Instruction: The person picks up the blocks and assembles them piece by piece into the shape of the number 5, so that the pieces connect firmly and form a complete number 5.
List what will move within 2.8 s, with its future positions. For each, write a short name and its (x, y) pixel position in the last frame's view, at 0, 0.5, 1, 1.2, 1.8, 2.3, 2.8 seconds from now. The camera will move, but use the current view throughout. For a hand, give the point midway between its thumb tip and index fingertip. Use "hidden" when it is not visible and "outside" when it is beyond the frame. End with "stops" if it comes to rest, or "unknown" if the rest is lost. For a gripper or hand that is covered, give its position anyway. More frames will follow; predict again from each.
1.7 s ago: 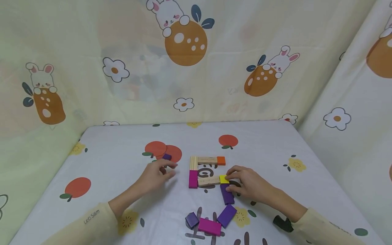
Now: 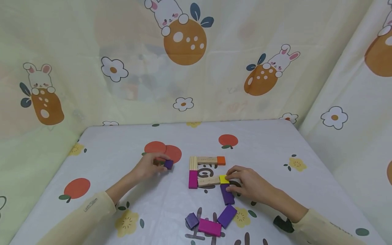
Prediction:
small purple square block: (168, 164) (178, 186) (183, 201) (183, 202) (183, 202) (185, 205) hidden
left hand: (176, 163) (184, 184) (189, 198) (189, 199) (189, 196) (191, 199) unknown

